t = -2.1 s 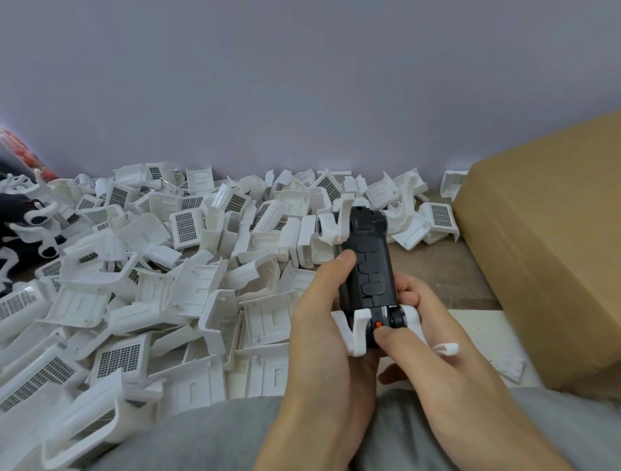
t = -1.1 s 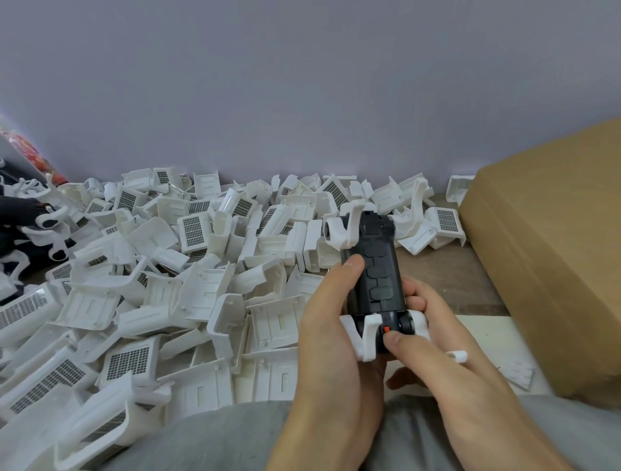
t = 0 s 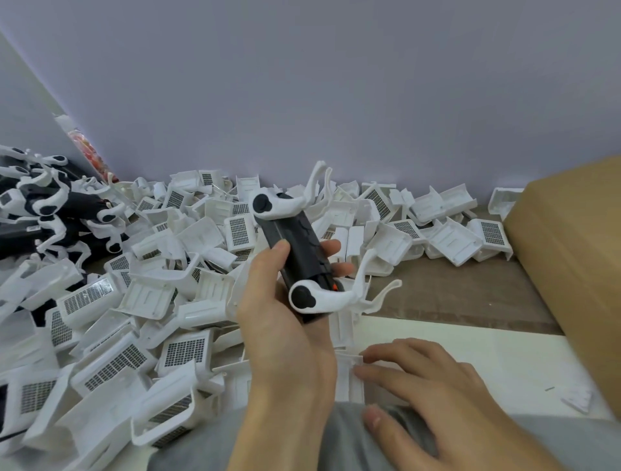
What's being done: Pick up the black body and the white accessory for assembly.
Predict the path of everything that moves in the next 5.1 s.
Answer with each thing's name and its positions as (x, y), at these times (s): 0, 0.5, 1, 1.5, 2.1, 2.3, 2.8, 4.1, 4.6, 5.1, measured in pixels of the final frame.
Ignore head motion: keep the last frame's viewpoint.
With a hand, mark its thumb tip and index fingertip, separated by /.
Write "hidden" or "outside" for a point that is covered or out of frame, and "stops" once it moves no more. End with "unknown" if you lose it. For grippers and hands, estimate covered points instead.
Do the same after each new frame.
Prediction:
black robot dog body with white legs: (299, 254) (300, 255) (353, 273) (402, 274) (433, 285) (461, 295) (432, 292) (463, 313) (462, 316) (464, 331)
white cover with grid panel: (347, 377) (397, 344) (496, 304) (448, 297) (469, 299) (486, 297) (442, 295) (465, 311) (464, 315) (464, 333)
left hand: (286, 242)/(313, 232) (294, 244)/(316, 238) (405, 260)/(364, 253) (426, 280)/(401, 245) (429, 289)/(444, 254) (460, 288)/(476, 257) (438, 276)/(446, 262) (465, 270)/(460, 291) (468, 271)/(468, 296) (471, 281)/(461, 322)
right hand: (386, 441)/(318, 362) (405, 354)/(411, 338) (504, 311)/(521, 287) (444, 326)/(453, 297) (444, 312)/(491, 255) (461, 307)/(503, 253) (426, 323)/(448, 257) (504, 288)/(441, 292) (500, 284)/(442, 290) (492, 284)/(422, 315)

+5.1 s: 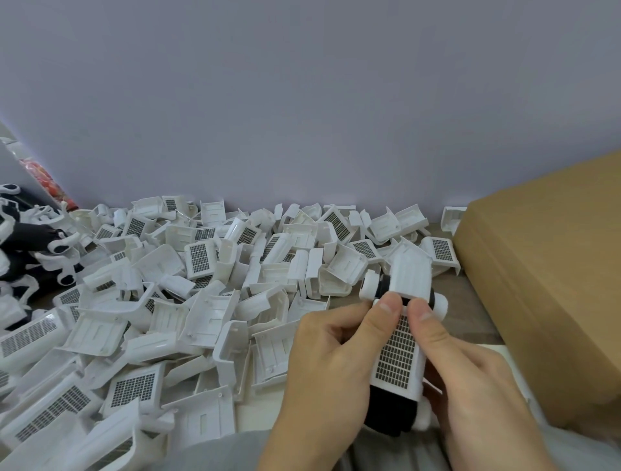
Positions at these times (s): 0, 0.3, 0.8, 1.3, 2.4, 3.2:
black robot dog body with white legs: (399, 350) (398, 353) (393, 342) (399, 335) (386, 309) (388, 308)
white cover with grid panel: (397, 352) (397, 354) (391, 340) (398, 332) (386, 302) (387, 299)
left hand: (399, 301)/(403, 339) (400, 304)/(408, 345) (396, 284)/(412, 334) (399, 311)/(418, 310) (400, 299)/(402, 282) (396, 319)/(400, 287)
right hand: (416, 304)/(364, 336) (415, 316)/(365, 348) (394, 318)/(357, 306) (419, 330)/(376, 312) (403, 315)/(400, 297) (407, 314)/(405, 299)

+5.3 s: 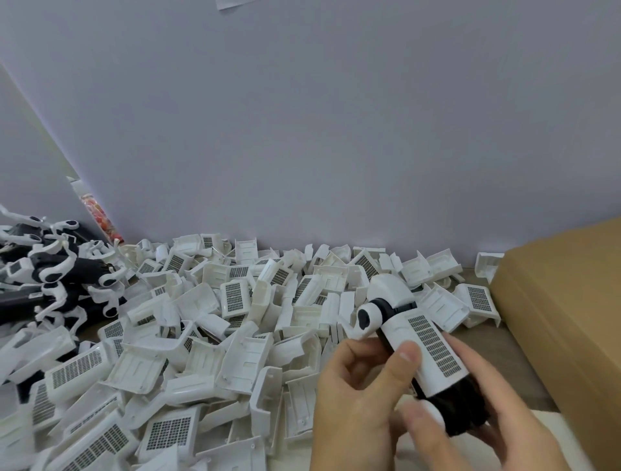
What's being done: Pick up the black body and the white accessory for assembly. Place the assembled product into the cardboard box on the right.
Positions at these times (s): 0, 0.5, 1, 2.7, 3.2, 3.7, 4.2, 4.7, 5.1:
black robot dog body with white legs: hidden hidden hidden outside outside hidden hidden hidden (391, 359)

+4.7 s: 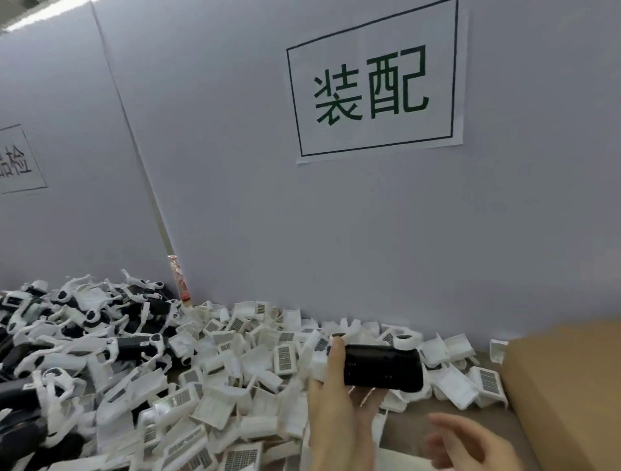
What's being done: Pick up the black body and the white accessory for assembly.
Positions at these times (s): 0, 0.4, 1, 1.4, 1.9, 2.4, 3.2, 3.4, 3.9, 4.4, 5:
black robot dog body with white legs: hidden (407, 416) (417, 402) (431, 401) (435, 403) (441, 400) (479, 430) (460, 406) (398, 389) (417, 391) (414, 400)

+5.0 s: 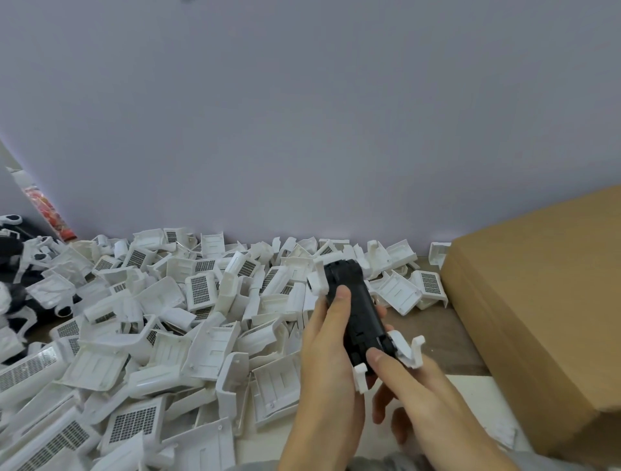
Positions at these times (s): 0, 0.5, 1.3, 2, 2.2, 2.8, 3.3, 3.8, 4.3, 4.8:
black robot dog body with white legs: (357, 316) (356, 317) (360, 321) (361, 319) (358, 322) (360, 316) (327, 307) (317, 305) (329, 307) (335, 304)
white cover with grid panel: (398, 292) (398, 292) (398, 292) (398, 292) (398, 292) (398, 292) (398, 292) (398, 292) (396, 292) (429, 294)
left hand: (356, 293)/(374, 295) (354, 293)/(371, 295) (364, 294)/(378, 298) (364, 298)/(373, 296) (361, 300)/(373, 299) (359, 294)/(372, 291) (307, 299)/(329, 291) (316, 280)/(330, 291) (340, 277)/(357, 293) (334, 292)/(350, 290)
right hand: (368, 339)/(360, 345) (375, 357)/(367, 309) (369, 350)/(366, 349) (366, 341)/(364, 352) (365, 351)/(362, 357) (363, 346)/(357, 338) (393, 359)/(372, 326) (390, 352)/(383, 328) (381, 302)/(415, 279) (429, 292)/(432, 287)

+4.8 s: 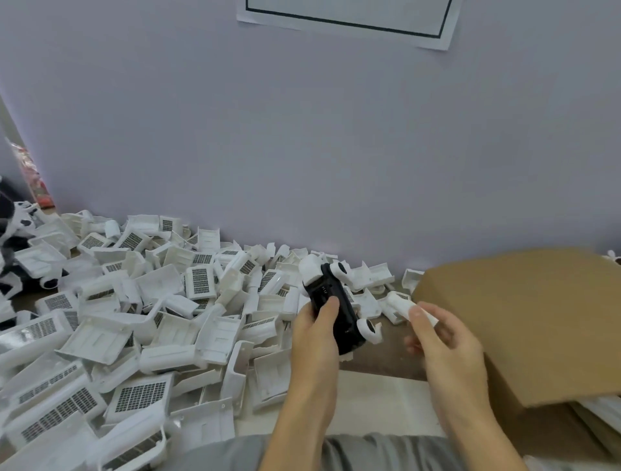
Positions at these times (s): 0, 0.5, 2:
black robot dog body with white legs: (334, 309) (336, 317) (377, 331)
white cover with grid panel: (411, 310) (408, 317) (385, 332)
left hand: (334, 298)/(349, 299) (352, 305)/(351, 304) (382, 319)/(394, 309)
right hand: (411, 308)/(413, 305) (411, 328)/(408, 313) (376, 325)/(378, 314)

